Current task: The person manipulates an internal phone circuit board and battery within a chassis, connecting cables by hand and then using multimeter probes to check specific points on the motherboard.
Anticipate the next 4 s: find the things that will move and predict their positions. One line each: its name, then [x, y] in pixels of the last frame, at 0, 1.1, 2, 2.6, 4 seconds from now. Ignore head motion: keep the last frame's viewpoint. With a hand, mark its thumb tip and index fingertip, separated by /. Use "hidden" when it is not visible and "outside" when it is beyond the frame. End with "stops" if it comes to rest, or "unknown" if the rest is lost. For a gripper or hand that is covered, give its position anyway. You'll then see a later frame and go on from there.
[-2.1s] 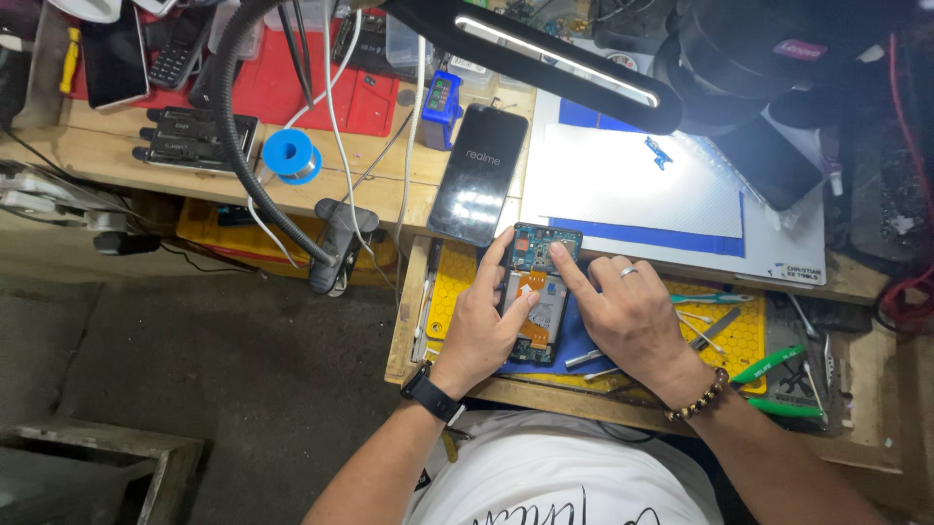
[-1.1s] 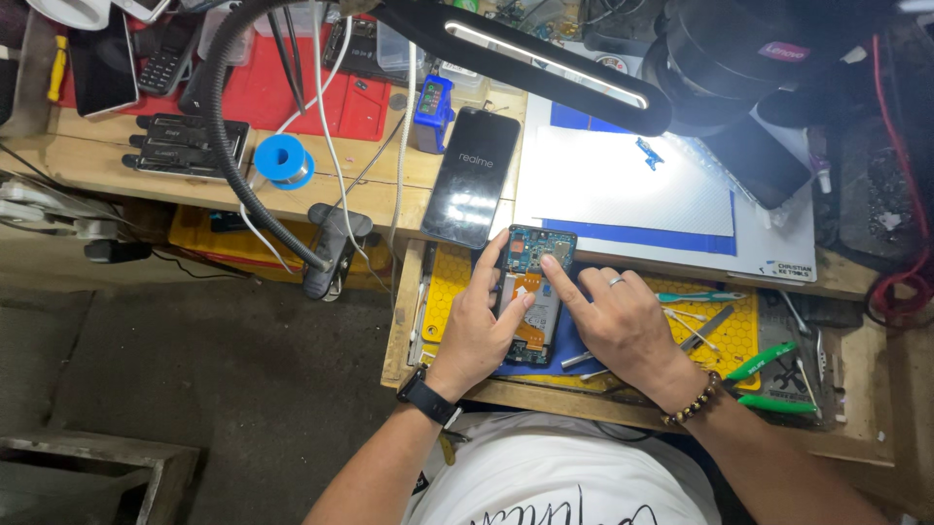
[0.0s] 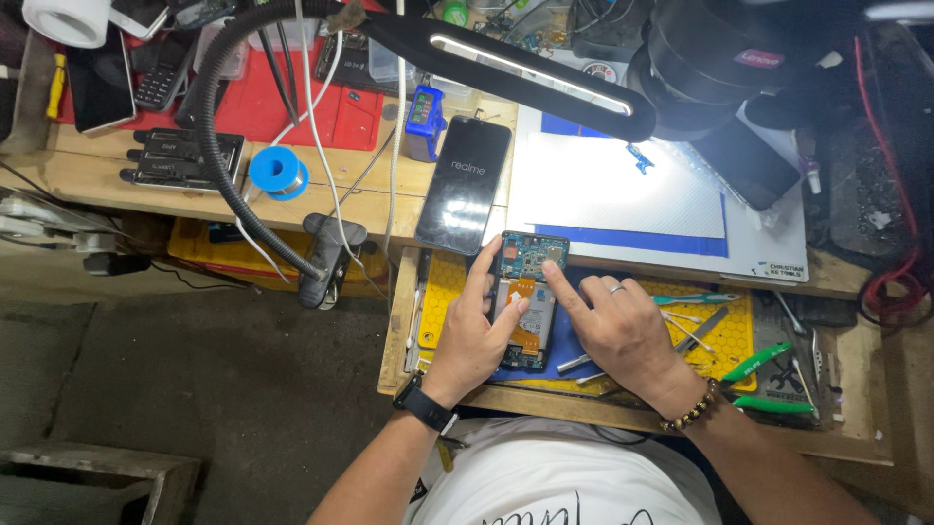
left hand: [524, 303]/[497, 236] [525, 303]/[498, 235] [501, 282]/[501, 249] [517, 279]/[523, 270] [514, 284]/[524, 273]
right hand: [578, 300]/[549, 262] [571, 297]/[530, 259] [572, 305]/[529, 266] [571, 306]/[530, 268] [564, 299]/[521, 275]

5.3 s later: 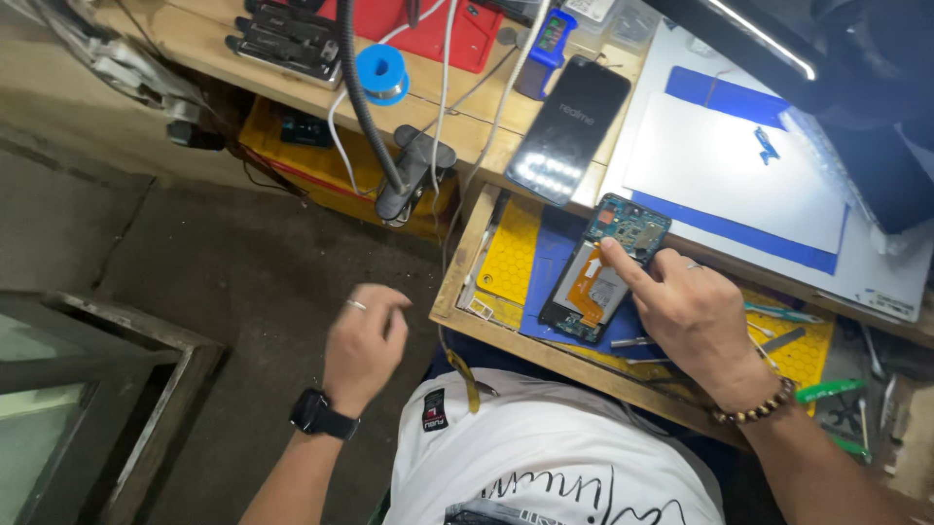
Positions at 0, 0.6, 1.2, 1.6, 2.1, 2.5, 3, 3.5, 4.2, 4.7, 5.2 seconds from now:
opened phone chassis with battery and orange flex cable: [603, 270] [597, 266] [605, 264] [636, 256] [652, 251] [648, 255] [658, 248] [654, 249] [649, 252] [635, 256] [592, 284]
phone motherboard: [629, 227] [629, 227] [629, 227] [671, 211] [700, 207] [697, 212] [713, 206] [708, 208] [701, 210] [681, 215] [613, 238]
charging cable with gray plug and yellow tape: [464, 379] [456, 375] [519, 336] [552, 312] [593, 309] [594, 304] [592, 299] [595, 300] [593, 300] [589, 311] [605, 366]
left hand: [397, 312]/[401, 299] [445, 378]/[458, 367] [501, 363]/[525, 327] [551, 335]/[561, 332] [578, 327]/[588, 308] [578, 323]/[587, 308] [577, 323]/[585, 308] [576, 323]/[586, 310] [575, 321]/[583, 315] [575, 315]/[577, 311] [596, 269]/[588, 266]
right hand: [642, 281]/[605, 242] [638, 286]/[596, 246] [601, 280]/[620, 227] [651, 265]/[717, 210] [674, 257]/[736, 207] [668, 259]/[731, 212] [673, 259]/[749, 209] [673, 260]/[741, 210] [663, 262]/[740, 211] [648, 268]/[721, 212] [608, 289]/[655, 222]

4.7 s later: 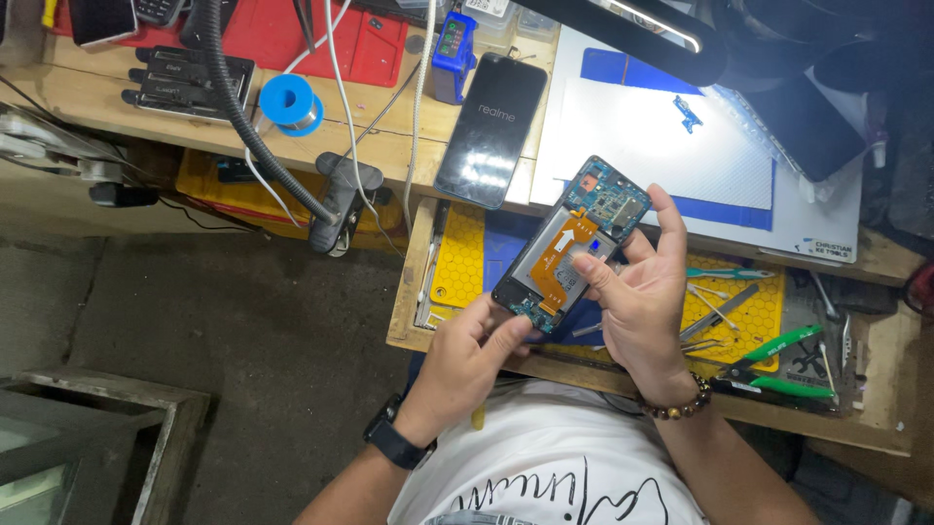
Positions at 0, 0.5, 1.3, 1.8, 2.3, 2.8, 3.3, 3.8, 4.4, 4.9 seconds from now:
opened phone chassis with battery and orange flex cable: [571, 246] [535, 282] [538, 301] [537, 305] [536, 306] [536, 310] stops
phone motherboard: [607, 197] [547, 232] [552, 250] [551, 251] [551, 253] [551, 259] stops
charging cable with gray plug and yellow tape: [508, 332] [521, 399] stops
left hand: [522, 319]/[527, 312] [535, 267]/[530, 263] [535, 269]/[531, 283] [534, 268]/[535, 283] [534, 270]/[535, 283] [535, 275]/[532, 289] [534, 276]/[534, 287] [535, 278]/[534, 291] stops
right hand: [584, 257]/[647, 185] [551, 285]/[586, 207] [546, 266]/[553, 231] [547, 268]/[551, 233] [546, 269]/[551, 236] [548, 267]/[549, 242] [548, 264]/[547, 244] [551, 260]/[547, 246] [547, 259]/[545, 253] [546, 259]/[543, 253]

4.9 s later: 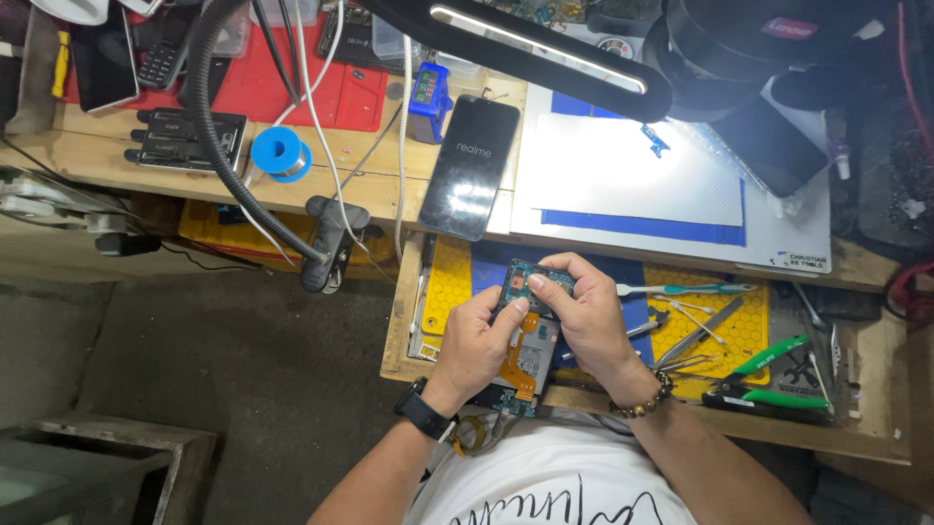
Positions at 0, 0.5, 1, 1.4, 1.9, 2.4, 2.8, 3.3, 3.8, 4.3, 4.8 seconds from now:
opened phone chassis with battery and orange flex cable: [525, 337] [525, 338] [522, 337] [522, 337] [520, 338] [520, 319] stops
phone motherboard: [539, 286] [538, 287] [535, 285] [535, 285] [533, 288] [530, 268] [528, 267] [530, 271] [531, 273] stops
left hand: [524, 302]/[524, 316] [522, 302]/[525, 315] [518, 299]/[526, 308] [525, 304]/[528, 307] [533, 309]/[534, 298] [525, 307]/[520, 289] [523, 304]/[519, 288] [528, 310]/[521, 284] [515, 297]/[516, 272] [513, 294]/[500, 254] [512, 295]/[510, 259]
right hand: [534, 281]/[531, 275] [544, 277]/[532, 271] [538, 291]/[531, 265] [538, 293]/[532, 267] [536, 294]/[532, 262] [578, 277]/[568, 250] [563, 284]/[563, 249] [564, 280]/[568, 257] [554, 294]/[564, 262] [540, 292]/[550, 269] [537, 296]/[546, 273]

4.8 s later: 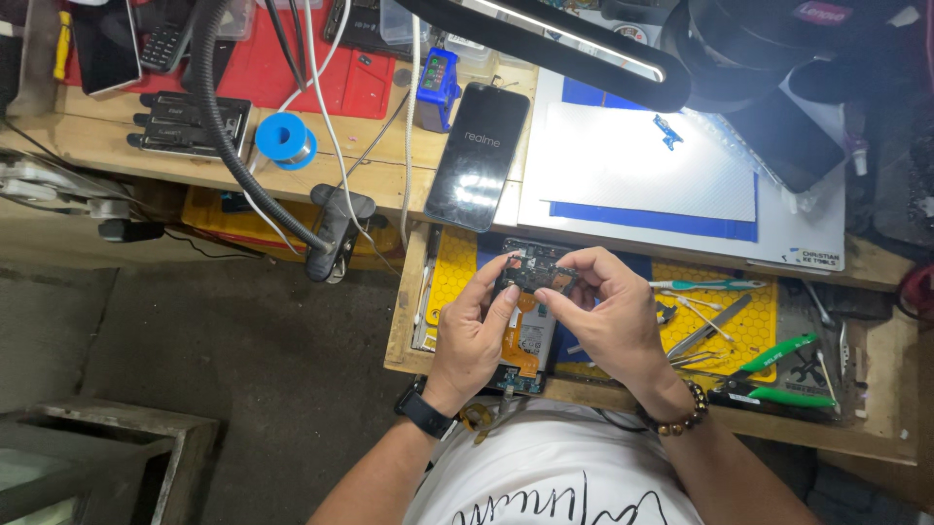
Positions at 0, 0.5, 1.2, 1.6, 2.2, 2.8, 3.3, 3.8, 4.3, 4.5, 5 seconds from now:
left hand: [516, 291]/[514, 254] [516, 291]/[517, 257] [517, 291]/[520, 259] [520, 293]/[522, 262] stops

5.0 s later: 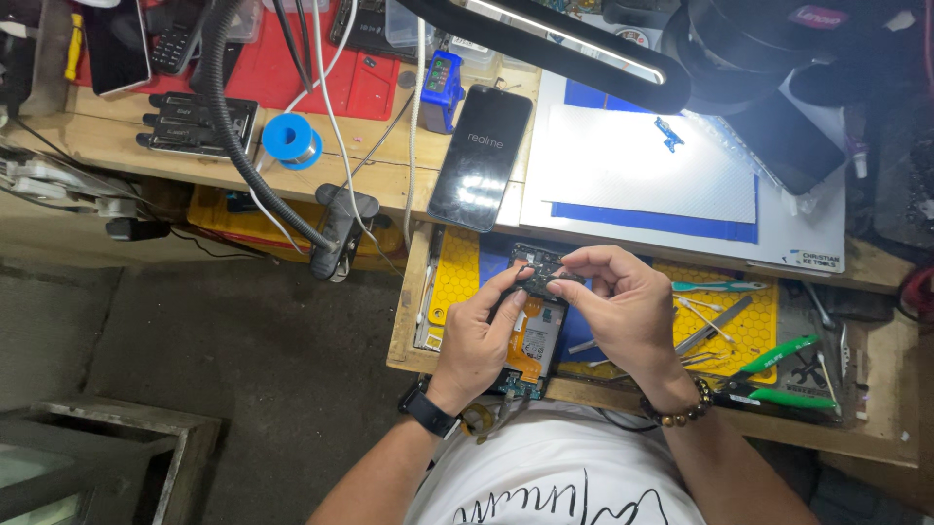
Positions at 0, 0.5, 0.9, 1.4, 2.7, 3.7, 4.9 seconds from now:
phone motherboard: [547, 281] [546, 276] [544, 274] [545, 277] [548, 290] [551, 302] [549, 318]
left hand: [522, 294]/[529, 268] [521, 293]/[527, 268] [520, 292]/[526, 264] [520, 292]/[526, 264] [525, 301]/[530, 281] [527, 304]/[533, 295] [527, 323]/[537, 308]
right hand: [556, 285]/[565, 257] [573, 281]/[581, 257] [575, 289]/[579, 261] [570, 292]/[576, 269] [551, 299]/[556, 277] [548, 313]/[553, 283] [554, 328]/[566, 310]

